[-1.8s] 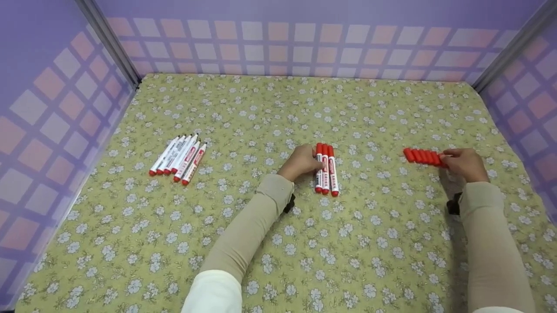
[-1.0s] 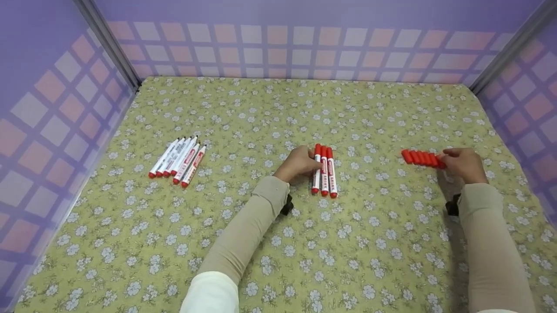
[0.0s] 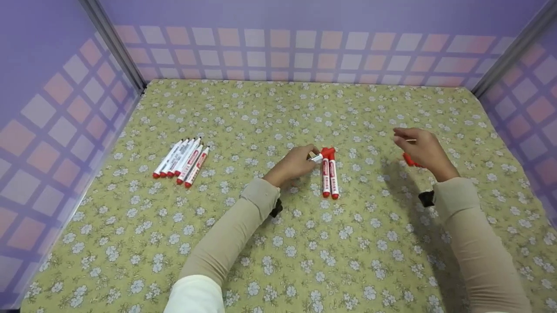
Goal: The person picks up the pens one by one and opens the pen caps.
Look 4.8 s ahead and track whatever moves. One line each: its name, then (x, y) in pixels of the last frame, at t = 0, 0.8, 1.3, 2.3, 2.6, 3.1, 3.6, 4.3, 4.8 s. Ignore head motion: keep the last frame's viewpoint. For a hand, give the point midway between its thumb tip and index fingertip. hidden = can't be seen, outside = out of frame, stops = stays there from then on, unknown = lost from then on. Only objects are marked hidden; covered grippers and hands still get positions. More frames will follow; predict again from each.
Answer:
white marker with red end: (313, 159) (306, 159) (309, 158) (309, 162) (310, 163) (307, 163) (304, 161) (276, 156) (247, 147)
red marker cap: (326, 153) (323, 157) (319, 157) hidden hidden hidden hidden (317, 160) (318, 160)
left hand: (315, 155) (314, 156) (311, 154) (309, 160) (309, 161) (308, 164) (304, 163) (279, 153) (249, 144)
right hand: (389, 131) (327, 150) (312, 156) (312, 162) (312, 163) (312, 161) (309, 161) (312, 157) (314, 158)

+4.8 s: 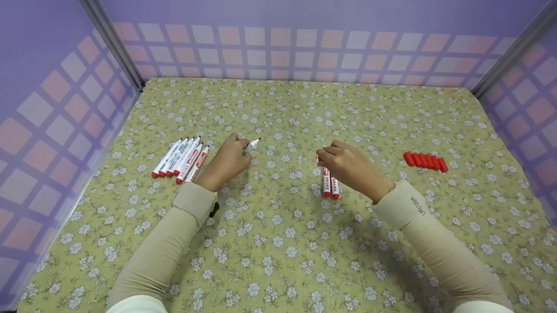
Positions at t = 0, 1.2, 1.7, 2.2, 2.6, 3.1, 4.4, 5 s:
white marker with red end: (247, 147) (209, 154) (207, 156) (209, 157) (208, 156) (211, 151) (203, 166) (203, 166)
red marker cap: (319, 160) (320, 160) hidden hidden hidden hidden (378, 136) (409, 138)
left hand: (249, 144) (209, 147) (207, 154) (202, 156) (204, 157) (211, 147) (294, 155) (313, 162)
right hand: (315, 158) (315, 158) (315, 159) (316, 160) (316, 160) (317, 159) (371, 133) (400, 136)

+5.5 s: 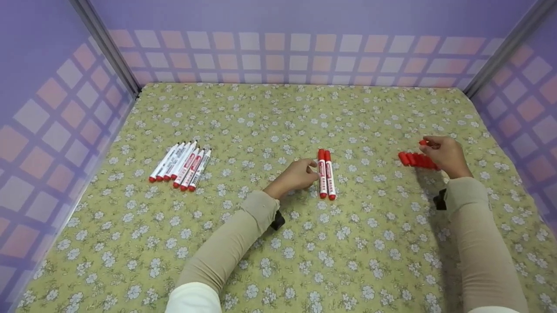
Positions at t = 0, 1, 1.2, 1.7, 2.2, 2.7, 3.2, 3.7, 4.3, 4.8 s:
red marker cap: (424, 143) (441, 157) (442, 160) stops
white marker with red end: (322, 176) (322, 176) (322, 176) (322, 175) (322, 175) (321, 176) (320, 175) (319, 175) (315, 169) (308, 165)
red marker cap: (321, 154) (321, 154) (321, 154) (321, 154) (320, 154) (321, 154) (321, 154) (320, 153) (319, 148) (317, 141)
left hand: (316, 167) (319, 173) (321, 171) (320, 168) (322, 169) (322, 170) (322, 171) (319, 168) (315, 161) (309, 154)
right hand: (416, 139) (437, 154) (437, 155) (438, 155) (437, 155) (437, 154) (438, 153) (440, 147) (422, 136) (398, 131)

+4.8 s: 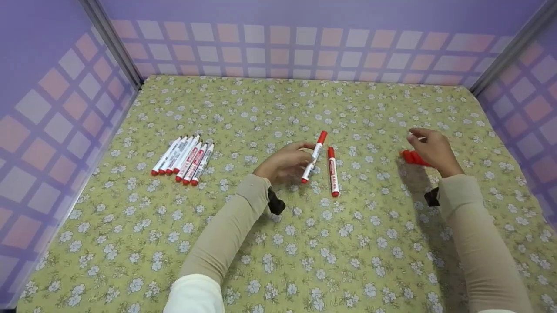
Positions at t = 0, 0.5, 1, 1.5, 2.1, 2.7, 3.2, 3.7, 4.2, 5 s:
white marker with red end: (312, 161) (295, 155) (301, 156) (302, 161) (301, 165) (301, 166) (303, 166) (304, 166) (302, 166) (285, 159)
red marker cap: (322, 137) (316, 138) (317, 151) (318, 161) (318, 166) (317, 166) (318, 167) (320, 168) (322, 166) (326, 167)
left hand: (313, 150) (301, 145) (304, 153) (309, 160) (308, 165) (308, 167) (310, 167) (309, 168) (306, 167) (290, 160)
right hand: (403, 129) (371, 133) (338, 140) (317, 154) (309, 169) (311, 173) (311, 171) (312, 171) (315, 170) (318, 171)

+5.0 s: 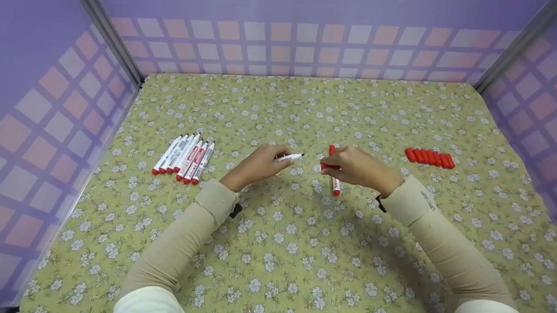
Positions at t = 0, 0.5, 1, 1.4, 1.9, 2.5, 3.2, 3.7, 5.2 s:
white marker with red end: (285, 158) (267, 152) (248, 155) (231, 157) (216, 158) (212, 158) (213, 157) (213, 158) (210, 164)
red marker cap: (327, 166) (328, 168) (329, 170) (330, 171) (330, 172) (330, 174) (330, 174) (332, 174) (365, 149)
left hand: (290, 158) (273, 151) (254, 145) (237, 145) (221, 144) (214, 150) (212, 154) (210, 154) (262, 152)
right hand: (319, 170) (322, 173) (323, 174) (323, 176) (322, 177) (323, 178) (323, 179) (324, 178) (358, 147)

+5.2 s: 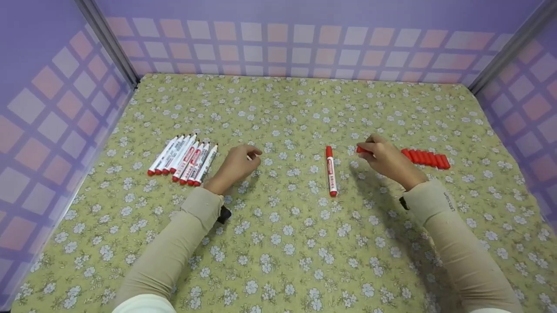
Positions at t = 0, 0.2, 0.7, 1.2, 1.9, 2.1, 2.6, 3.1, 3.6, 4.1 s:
red marker cap: (361, 150) (372, 145) (397, 141) (423, 142) (450, 151) (451, 155) (452, 161) stops
left hand: (259, 153) (270, 157) (298, 163) (312, 164) (324, 163) stops
right hand: (355, 148) (366, 143) (391, 137) (417, 137) (446, 147) (447, 151) (448, 156) (446, 155) (447, 153) (445, 148)

